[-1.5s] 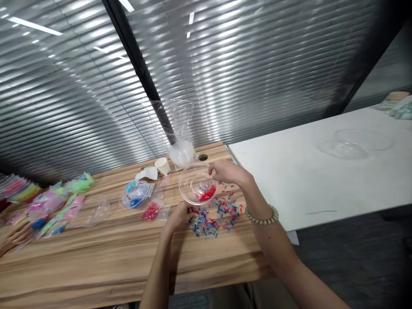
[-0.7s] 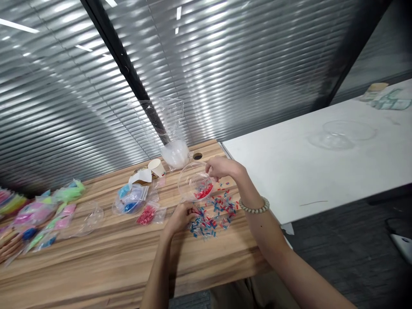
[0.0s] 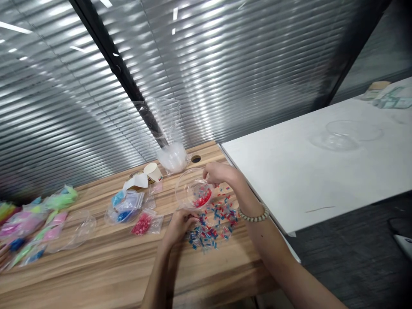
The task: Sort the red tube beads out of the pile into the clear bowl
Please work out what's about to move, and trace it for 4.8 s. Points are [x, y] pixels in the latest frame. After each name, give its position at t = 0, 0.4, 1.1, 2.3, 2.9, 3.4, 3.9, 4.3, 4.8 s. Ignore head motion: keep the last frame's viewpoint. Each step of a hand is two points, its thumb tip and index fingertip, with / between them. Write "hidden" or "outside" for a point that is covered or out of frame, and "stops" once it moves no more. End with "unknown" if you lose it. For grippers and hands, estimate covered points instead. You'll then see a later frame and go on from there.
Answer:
left hand: [197, 218]/[198, 221] [178, 205]/[180, 203] [194, 216]/[197, 218] [194, 221]/[198, 223] [181, 208]/[186, 208] [186, 205]/[186, 206] [188, 218]/[187, 221] [190, 228]/[190, 225] [189, 227]/[193, 225]

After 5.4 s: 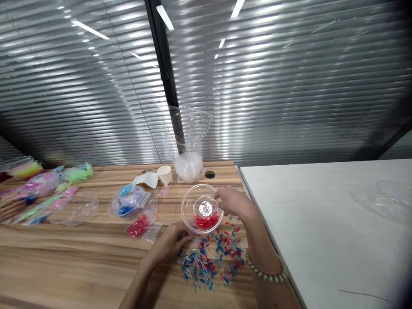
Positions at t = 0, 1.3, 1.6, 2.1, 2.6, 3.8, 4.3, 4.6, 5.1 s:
clear plastic bowl: [202, 209] [210, 204] [210, 203] [209, 204] [209, 202] [209, 202] [211, 200] [213, 200] [204, 206]
left hand: [190, 237]/[192, 240] [200, 246]/[202, 243] [197, 244]/[201, 244] [196, 243]/[203, 247] [193, 239]/[199, 243] unknown
right hand: [225, 206]/[214, 205] [232, 205]/[223, 197] [233, 206]/[223, 197] [233, 205]/[223, 197] [233, 206]/[222, 196] [231, 205]/[222, 195] [233, 204]/[225, 194] [234, 203]/[225, 192] [228, 208]/[216, 200]

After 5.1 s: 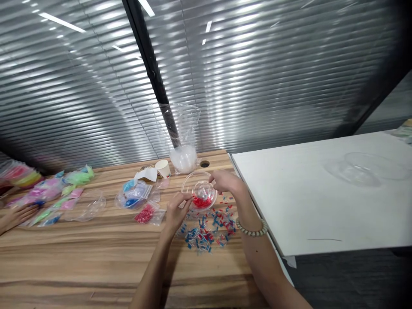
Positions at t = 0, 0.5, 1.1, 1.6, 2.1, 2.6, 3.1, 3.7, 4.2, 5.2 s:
clear plastic bowl: [200, 191] [202, 188] [205, 186] [204, 186] [204, 186] [204, 185] [204, 184] [204, 185] [203, 180] [203, 188]
left hand: [192, 199]/[193, 199] [190, 196]/[194, 194] [184, 211]/[188, 211] [186, 210]/[190, 211] [190, 208]/[194, 209] [196, 212]/[199, 213] [197, 213]/[199, 213] [196, 213]/[199, 216] [194, 202]/[199, 205] [194, 199]/[198, 195]
right hand: [220, 189]/[210, 184] [222, 188]/[212, 182] [225, 186]/[215, 179] [224, 187]/[215, 179] [223, 187]/[215, 178] [224, 186]/[215, 177] [224, 186]/[215, 178] [214, 185]/[215, 181] [218, 188]/[211, 176] [224, 187]/[214, 181]

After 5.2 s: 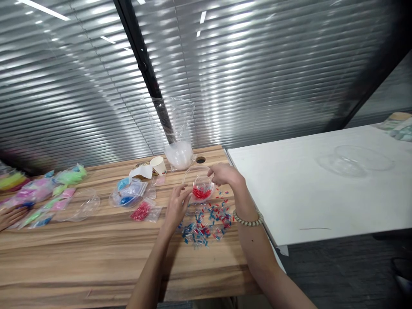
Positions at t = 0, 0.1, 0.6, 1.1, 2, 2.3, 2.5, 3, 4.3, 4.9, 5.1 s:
clear plastic bowl: [199, 184] [200, 181] [202, 176] [201, 178] [201, 179] [201, 179] [201, 178] [200, 179] [198, 182] stops
left hand: [190, 194]/[194, 190] [188, 193]/[191, 186] [194, 200]/[198, 200] [196, 202]/[198, 202] [194, 203]/[198, 203] [193, 201]/[198, 200] [192, 201]/[197, 198] [192, 198]/[196, 198] [193, 197]/[195, 195] [193, 197]/[196, 192] [193, 197]/[197, 192]

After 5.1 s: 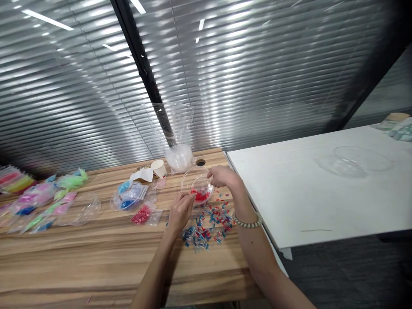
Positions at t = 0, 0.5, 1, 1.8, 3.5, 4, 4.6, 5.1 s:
right hand: [216, 184]/[208, 179] [216, 184]/[208, 178] [216, 184]/[208, 179] [207, 183]/[209, 178] unknown

